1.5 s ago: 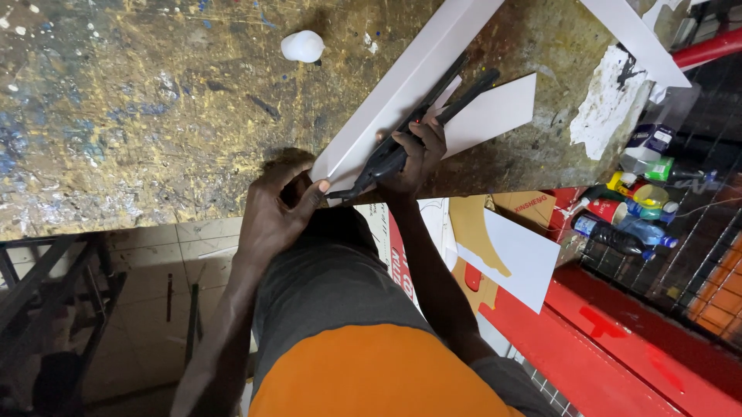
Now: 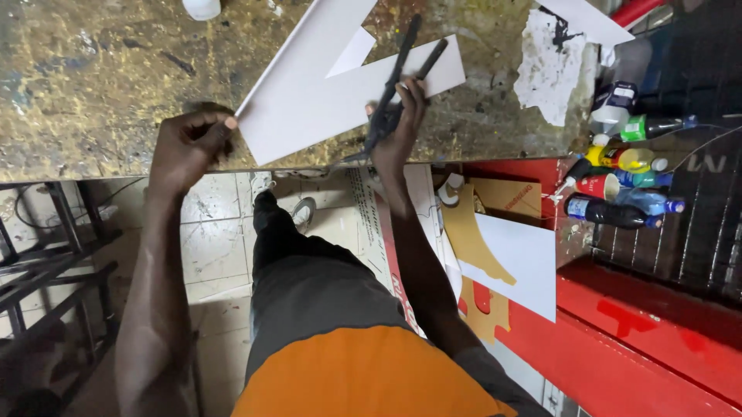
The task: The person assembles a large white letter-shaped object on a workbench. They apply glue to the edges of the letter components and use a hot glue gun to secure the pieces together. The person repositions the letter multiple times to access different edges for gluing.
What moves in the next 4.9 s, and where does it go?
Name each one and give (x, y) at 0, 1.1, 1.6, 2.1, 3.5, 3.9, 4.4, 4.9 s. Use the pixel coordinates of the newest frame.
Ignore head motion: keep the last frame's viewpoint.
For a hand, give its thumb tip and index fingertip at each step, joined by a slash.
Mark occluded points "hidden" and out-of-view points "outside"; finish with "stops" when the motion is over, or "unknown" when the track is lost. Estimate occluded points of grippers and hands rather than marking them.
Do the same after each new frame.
black corded flat-iron heating tool: (392, 102) (393, 87) (396, 84) (410, 68) stops
green and white glue bottle: hidden hidden hidden hidden outside (323, 42) (314, 125) (306, 135)
large white zigzag letter with side strips: (304, 87) (308, 76) (304, 75) (309, 57) (295, 69) (296, 68) (306, 52) (295, 45)
right hand: (361, 106)/(396, 83) (413, 103)/(429, 76) (381, 107)/(378, 97) (284, 94)/(259, 77) outside (301, 42)/(306, 10) (282, 121)/(283, 115) (274, 132)/(281, 127)

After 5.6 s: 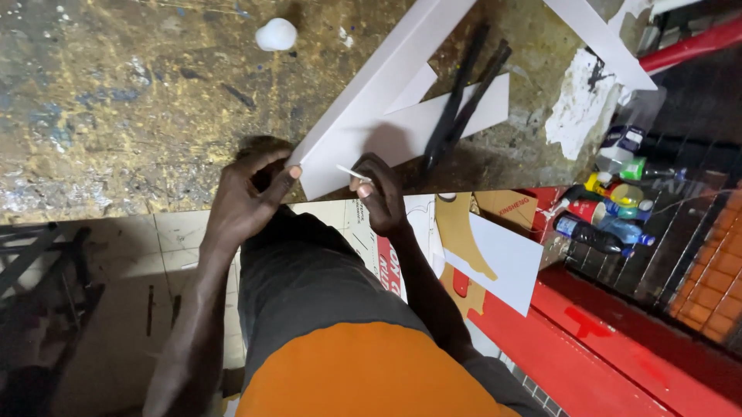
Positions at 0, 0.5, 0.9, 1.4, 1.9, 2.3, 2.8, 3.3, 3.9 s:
green and white glue bottle: (364, 185) (360, 173) (425, 143) (272, 141) (225, 83) stops
large white zigzag letter with side strips: (365, 107) (376, 123) (379, 132) (394, 129) (367, 110) (358, 96) (364, 87) (363, 86) (380, 110)
left hand: (299, 170)/(292, 151) (297, 167)/(279, 153) (299, 169)/(278, 162) (303, 168)/(289, 155) (305, 172)/(278, 163) (306, 169)/(284, 159) (307, 167)/(295, 150) (306, 170)/(296, 151) (311, 170)/(302, 159)
right hand: (359, 184)/(350, 188) (364, 163)/(349, 175) (453, 120)/(425, 138) (261, 177)/(257, 122) (330, 154)/(328, 149) (326, 157)/(328, 143) (331, 148)/(316, 133) (335, 148)/(317, 138) (332, 154)/(320, 141)

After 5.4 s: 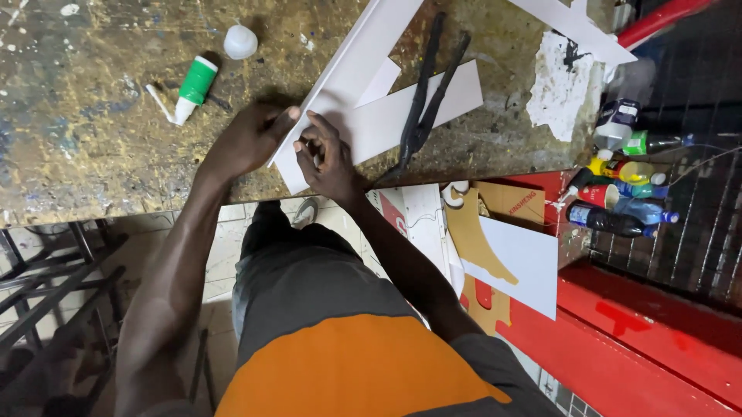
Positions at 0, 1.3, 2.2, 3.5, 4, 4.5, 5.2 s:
black corded flat-iron heating tool: (423, 104) (438, 102) (469, 24) (487, 43) (505, 59) (502, 58) (512, 72)
large white zigzag letter with side strips: (342, 90) (391, 36) (391, 36) (391, 36) (376, 1) (368, 22) (364, 32)
left hand: (304, 105)/(302, 133) (442, 169)/(444, 141) (458, 59)/(464, 45) (589, 28)/(556, 80) outside outside outside
right hand: (298, 145)/(309, 112) (416, 169)/(448, 113) (525, 31)/(527, 18) (492, 38)/(523, 42) (516, 30)/(542, 23) (505, 42)/(540, 26) (523, 60)/(534, 27)

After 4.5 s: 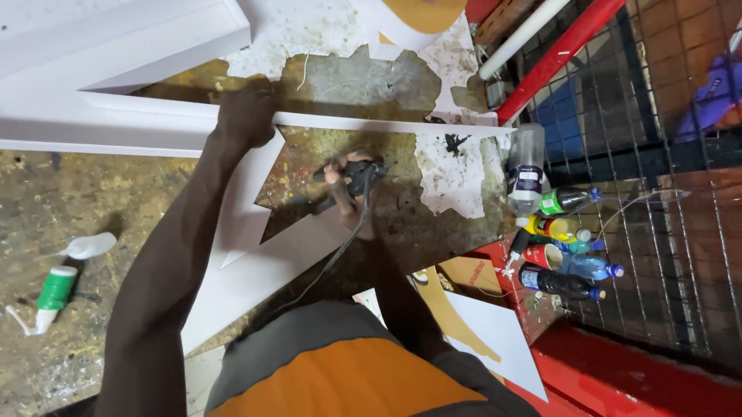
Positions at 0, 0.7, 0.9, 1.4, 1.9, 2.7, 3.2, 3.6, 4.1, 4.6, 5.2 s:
black corded flat-iron heating tool: (357, 175) (367, 189) (353, 168) (312, 143) (317, 174) (299, 156) (283, 143) (278, 144) (286, 142) (246, 131) (242, 130)
large white zigzag letter with side strips: (257, 156) (253, 167) (254, 168) (195, 152) (187, 173) (182, 179) (190, 178) (194, 180) (193, 165) (171, 154) (173, 153)
left hand: (267, 120)/(275, 110) (266, 137)/(279, 128) (264, 143)/(272, 130) (257, 142)/(269, 138) (249, 158)/(265, 153) (241, 147)/(253, 148) (265, 151)/(268, 141) (273, 157)/(274, 144) (273, 156)/(272, 154) (263, 166)/(268, 163) (256, 165)/(260, 149)
right hand: (330, 177)/(348, 161) (339, 196)/(346, 162) (331, 183)/(354, 147) (291, 154)/(306, 117) (290, 182)/(305, 149) (276, 181)/(294, 138) (261, 166)/(273, 125) (249, 158)/(261, 120) (278, 174)/(268, 136) (303, 170)/(278, 154) (278, 163)/(296, 121)

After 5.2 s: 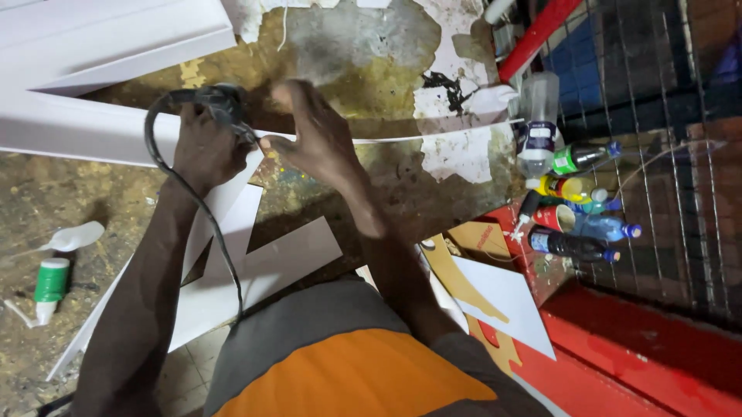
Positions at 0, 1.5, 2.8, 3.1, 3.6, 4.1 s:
black corded flat-iron heating tool: (223, 108) (241, 124) (238, 106) (244, 97) (243, 94) (247, 91)
left hand: (242, 145)/(245, 126) (218, 135)/(224, 143) (252, 143)/(251, 134) (248, 141)/(250, 137) (252, 138)/(246, 140) (255, 137)/(251, 132)
right hand: (262, 144)/(275, 96) (235, 149)/(236, 112) (242, 123)/(225, 85) (238, 125)/(232, 71) (230, 124)/(243, 67) (227, 115)/(248, 54)

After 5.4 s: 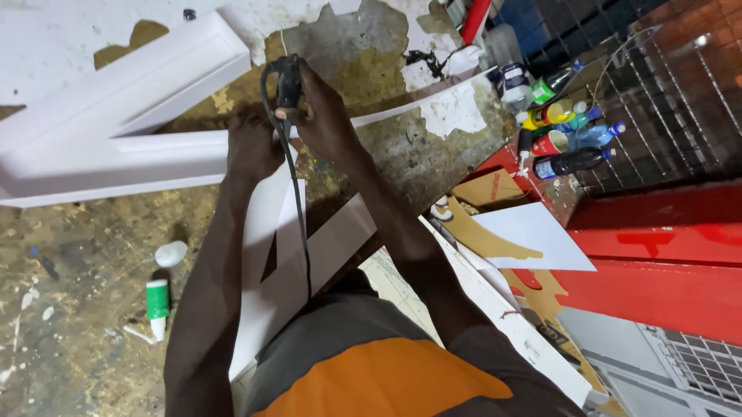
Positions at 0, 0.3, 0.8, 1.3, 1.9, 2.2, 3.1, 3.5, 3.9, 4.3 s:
black corded flat-iron heating tool: (286, 88) (288, 91) (290, 83) (290, 96) (288, 88) (286, 90) (260, 80) (256, 73) (254, 77) (247, 64)
large white zigzag letter with side strips: (203, 159) (202, 158) (202, 151) (205, 163) (206, 157) (203, 157) (178, 156) (178, 153) (178, 157) (165, 156)
left hand: (281, 143)/(280, 133) (283, 142)/(281, 139) (290, 138)/(286, 121) (282, 137)/(283, 128) (290, 137)/(281, 125) (285, 132)/(280, 126) (252, 135)/(260, 127) (259, 126)/(254, 106) (252, 124)/(253, 114) (247, 125)/(248, 107)
right hand: (277, 112)/(289, 53) (277, 110)/(287, 57) (277, 109)/(291, 56) (277, 112)/(289, 59) (276, 108)/(287, 55) (272, 112)/(283, 59) (249, 100)/(262, 47) (247, 99)/(257, 41) (250, 100)/(249, 44) (248, 88)/(242, 33)

